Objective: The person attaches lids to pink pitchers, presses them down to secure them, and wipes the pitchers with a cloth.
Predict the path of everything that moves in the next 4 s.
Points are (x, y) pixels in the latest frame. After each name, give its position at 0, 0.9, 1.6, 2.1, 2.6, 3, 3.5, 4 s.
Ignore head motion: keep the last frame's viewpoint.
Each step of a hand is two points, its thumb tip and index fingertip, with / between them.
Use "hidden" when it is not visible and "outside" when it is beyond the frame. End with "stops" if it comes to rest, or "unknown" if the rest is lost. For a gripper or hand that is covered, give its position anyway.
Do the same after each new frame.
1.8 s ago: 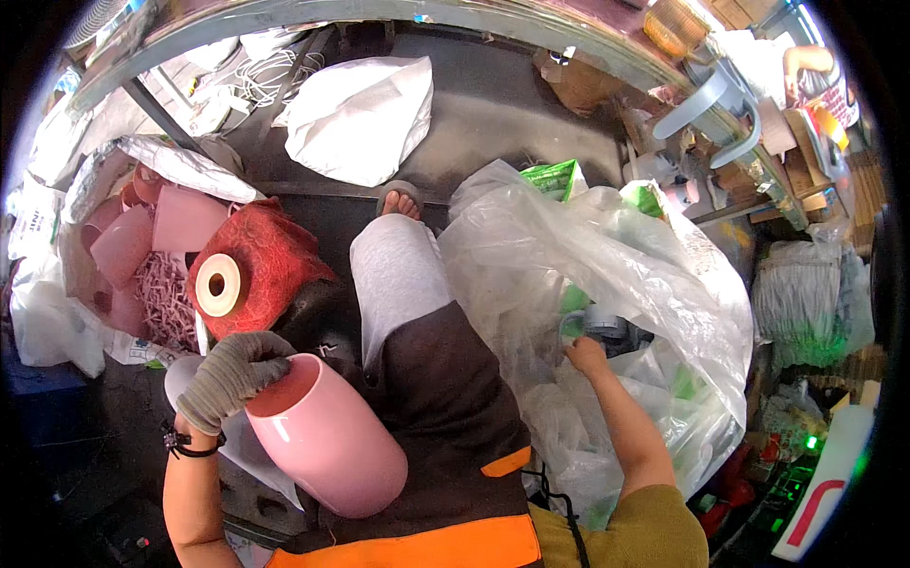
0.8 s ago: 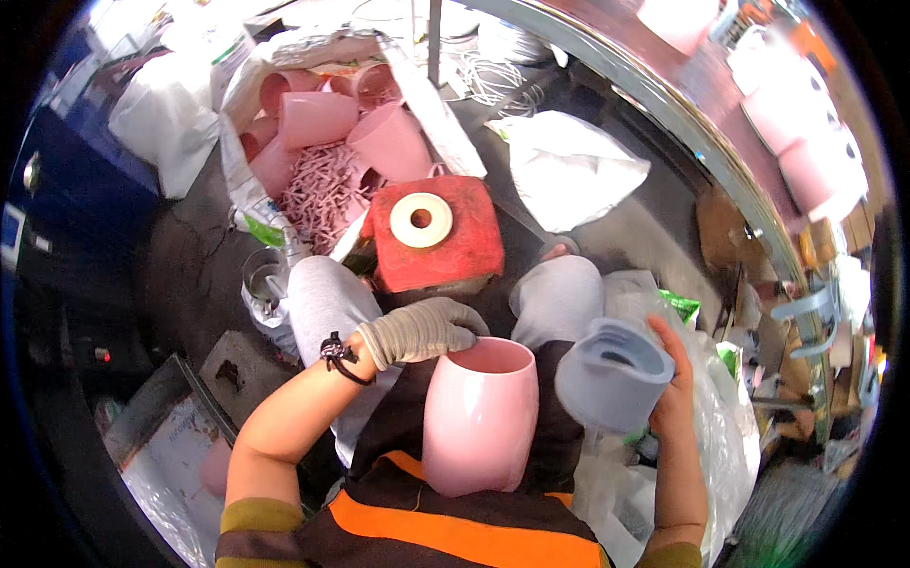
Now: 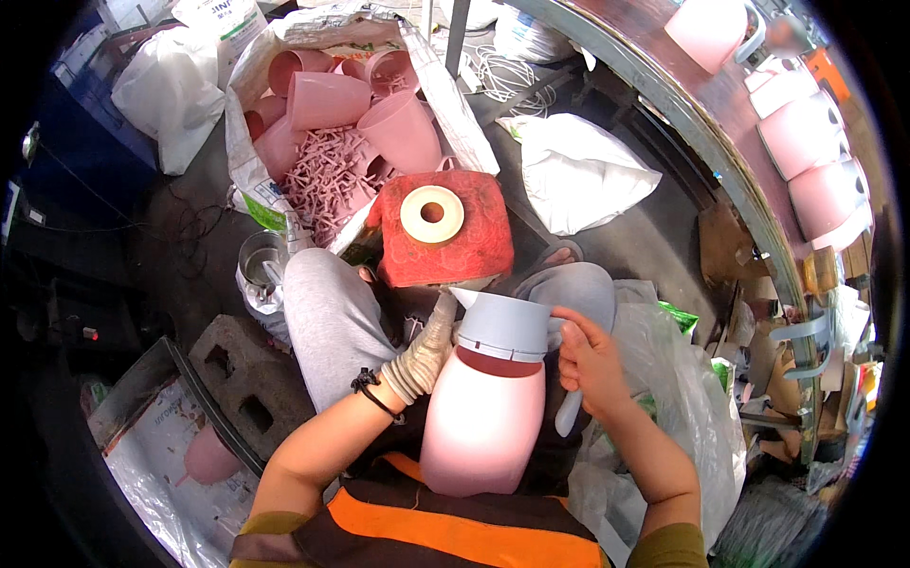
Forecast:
grey pitcher lid with handle: (506, 327) (507, 341) (508, 344) (516, 344) (522, 331) (518, 337) (513, 343) (516, 350)
left hand: (440, 288)/(503, 305) (490, 356)/(511, 328) (499, 359)/(515, 326) (491, 345)/(517, 322) (466, 309)/(513, 321) (472, 316)/(513, 324) (501, 360)/(511, 328) (510, 374)/(521, 333)
right hand: (564, 324)/(549, 315) (558, 341)/(550, 326) (557, 342)/(549, 329) (537, 370)/(532, 311) (550, 340)/(539, 306) (547, 349)/(536, 314) (538, 365)/(531, 311) (542, 383)/(535, 314)

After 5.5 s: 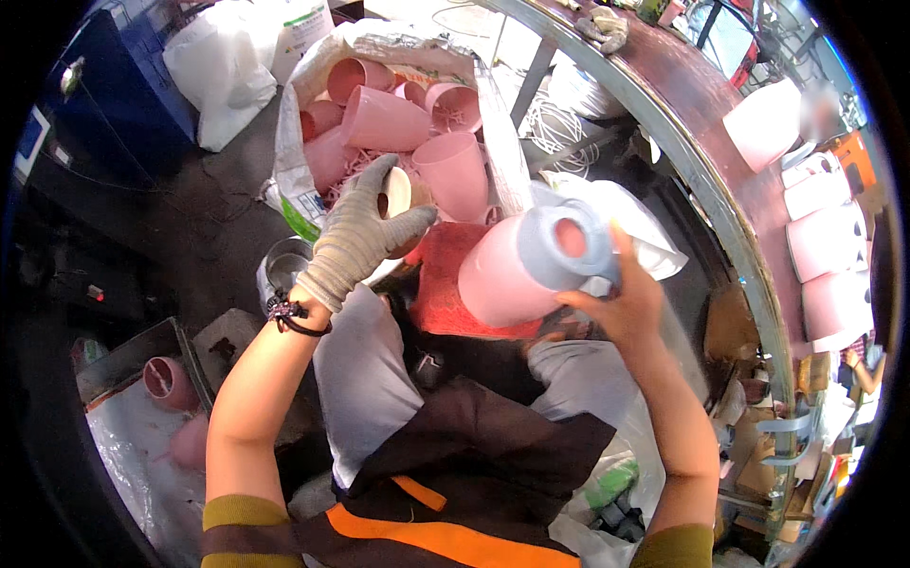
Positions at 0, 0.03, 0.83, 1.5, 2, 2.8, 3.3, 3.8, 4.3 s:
pink pitcher body: (505, 277) (501, 280) (518, 306) (573, 306) (776, 184) (773, 176) stops
grey pitcher lid with handle: (566, 246) (548, 247) (577, 290) (646, 241) (823, 149) (818, 151) stops
cream ring-shaped disc: (400, 196) (395, 193) (463, 162) (531, 135) (473, 278) stops
pink pitcher body: (191, 443) (191, 443) (191, 443) (191, 443) (191, 443) (171, 421) (487, 371) (511, 416) (397, 390)
pink plastic sprue: hidden hidden hidden hidden hidden hidden (395, 246) (517, 380) (747, 407)
left hand: (427, 216)/(388, 160) (428, 217)/(390, 158) (591, 250)/(590, 183) (561, 162)/(533, 117) (440, 266)/(435, 218) (155, 428)/(146, 406) (370, 324)/(394, 303) (494, 433)/(488, 412) (338, 373)/(332, 372)
right hand: (560, 300)/(612, 221) (553, 299)/(605, 222) (610, 322)/(639, 283) (667, 306)/(687, 269) (812, 213)/(823, 200) (535, 296)/(535, 258) (471, 371)/(461, 336) (548, 418)/(546, 392) (702, 433)/(694, 411)

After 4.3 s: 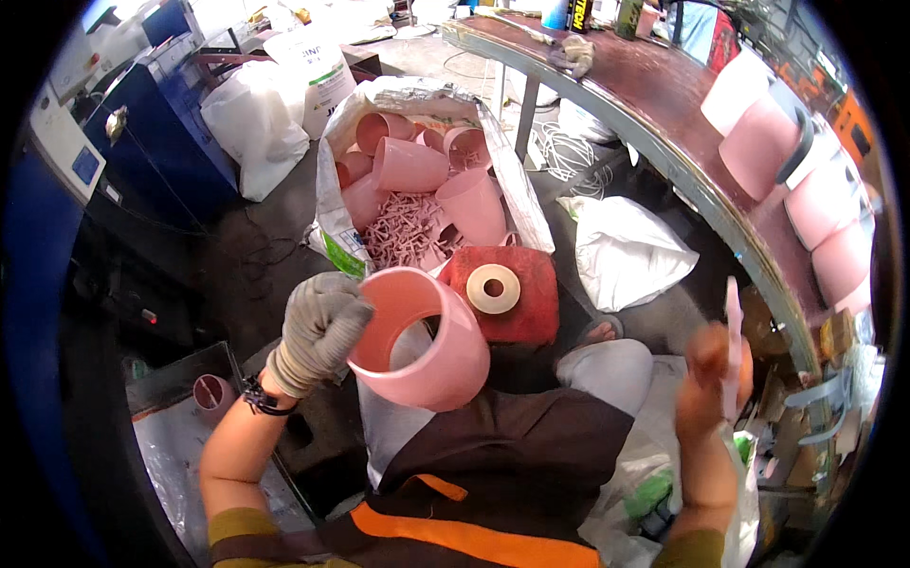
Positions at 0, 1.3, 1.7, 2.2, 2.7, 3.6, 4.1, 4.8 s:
pink pitcher body: (418, 341) (538, 459) (523, 458) (532, 462) (501, 452) stops
grey pitcher lid with handle: hidden hidden (646, 495) (581, 380) (603, 347) (538, 376) (540, 381) (529, 389)
left hand: (375, 337)/(371, 341) (535, 397)/(548, 391) (542, 401)/(557, 398) (541, 396)/(560, 373) (509, 388)/(520, 384) (496, 337)/(535, 352) (497, 337)/(535, 353) (510, 393)/(530, 383)
right hand: (690, 375)/(682, 359) (662, 525)/(671, 521) (657, 493)/(660, 490) (590, 358)/(603, 317) (611, 383)/(627, 355) (580, 377)/(569, 367) (577, 379)/(566, 365) (561, 393)/(555, 372)

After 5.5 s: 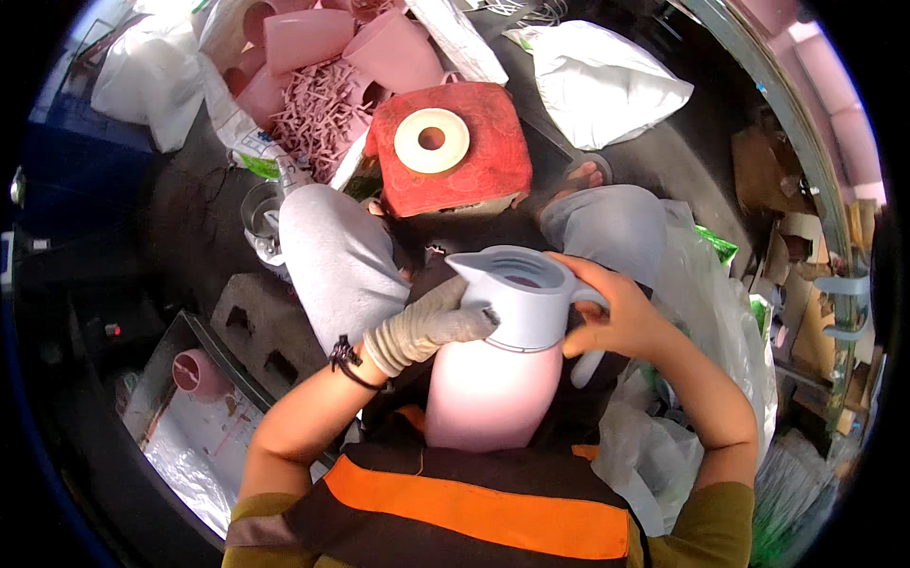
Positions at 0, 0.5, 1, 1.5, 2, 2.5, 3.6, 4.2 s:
cream ring-shaped disc: (432, 141) (448, 136) (301, 62) hidden outside outside (435, 134) (435, 134)
pink pitcher body: (492, 393) (503, 368) (452, 131) (486, 137) (473, 141) (529, 153) hidden hidden
grey pitcher lid with handle: (520, 295) (543, 272) (491, 72) (479, 69) (462, 81) (546, 45) hidden hidden
pink pitcher body: (200, 375) (200, 375) (200, 375) (200, 375) (200, 375) (200, 375) (193, 359) (204, 343)
left hand: (494, 322)/(522, 276) (472, 157)/(444, 108) (333, 68)/(283, 34) unknown
right hand: (562, 349)/(545, 263) (577, 337)/(587, 283) (509, 139)/(550, 94) (559, 145)/(612, 64) (531, 139)/(551, 99) (613, 137)/(624, 80) (668, 19)/outside (234, 318)/(214, 295)

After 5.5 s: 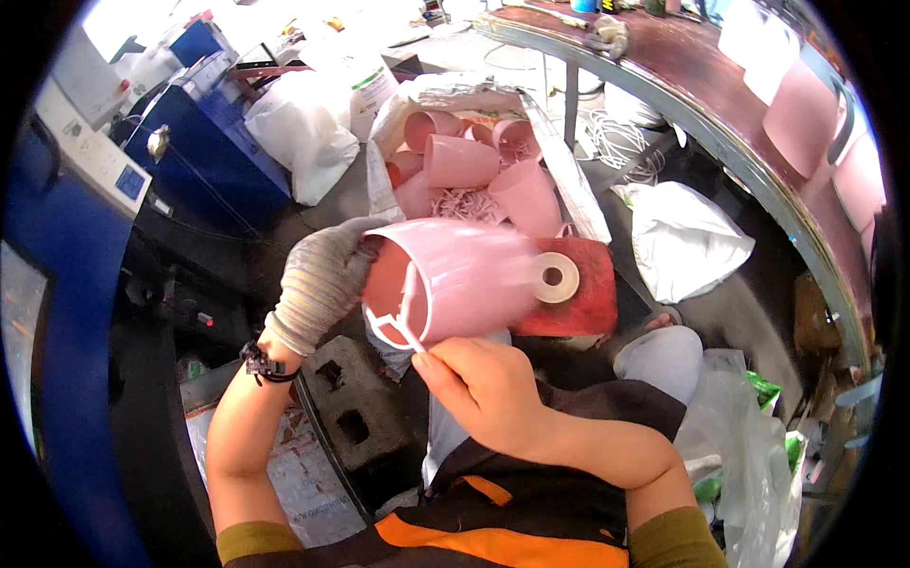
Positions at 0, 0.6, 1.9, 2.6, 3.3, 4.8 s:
pink pitcher body: (452, 281) (457, 328) (618, 451) (531, 431) (531, 422) (555, 438)
grey pitcher lid with handle: hidden hidden (665, 393) (630, 342) (584, 383) (617, 392)
left hand: (378, 247)/(381, 225) (378, 254)/(388, 238) (615, 410)/(629, 408) (558, 369)/(584, 372) (531, 337)/(579, 356) (570, 300)/(561, 262)
right hand: (424, 363)/(439, 370) (606, 274)/(618, 254) (687, 428)/(715, 351) (658, 366)/(660, 336) (621, 382)/(613, 366) (635, 435)/(646, 396)

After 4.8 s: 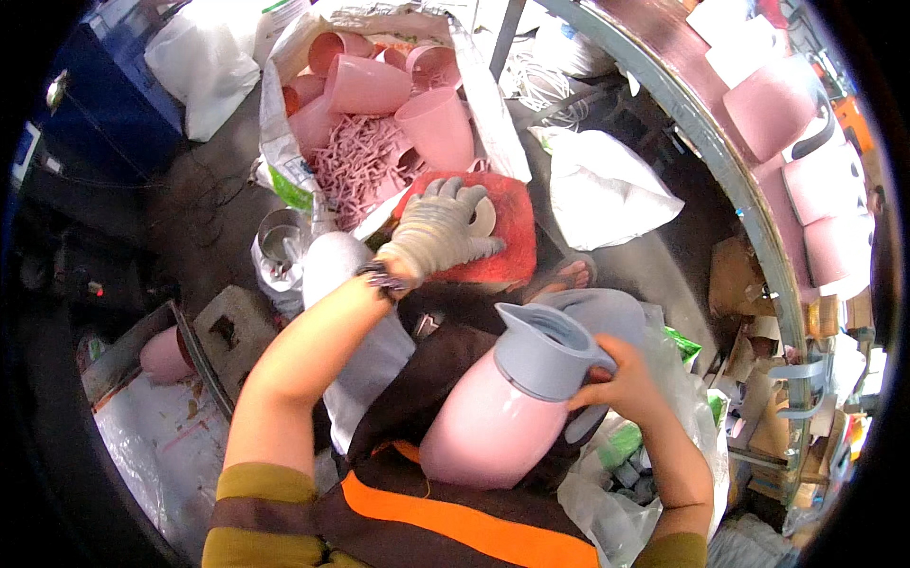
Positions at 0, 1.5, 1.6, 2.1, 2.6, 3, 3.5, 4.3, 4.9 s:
cream ring-shaped disc: (475, 216) (485, 87) (473, 102) (460, 219) stops
pink pitcher body: (493, 423) (507, 250) (579, 233) (780, 146) (776, 123) (772, 105) (765, 83) (765, 83) hidden
grey pitcher lid with handle: (546, 351) (560, 178) (704, 191) (837, 106) hidden hidden hidden (829, 85) hidden
pink pitcher body: (166, 355) (166, 355) (166, 355) (166, 355) (166, 355) (140, 326) (416, 213) (443, 348) (382, 420)
pink plastic sprue: hidden hidden hidden hidden hidden (122, 338) (180, 349) (491, 357) hidden
left hand: (488, 243)/(478, 200) (517, 121)/(492, 78) (493, 136)/(470, 92) (365, 226)/(363, 195) (198, 373)/(195, 367) (158, 360)/(148, 361) (215, 238)/(221, 205) (480, 348)/(480, 328) (415, 386)/(417, 370)
right hand: (570, 399)/(579, 355) (586, 255)/(604, 213) (678, 272)/(699, 233) (823, 162)/(835, 148) unknown

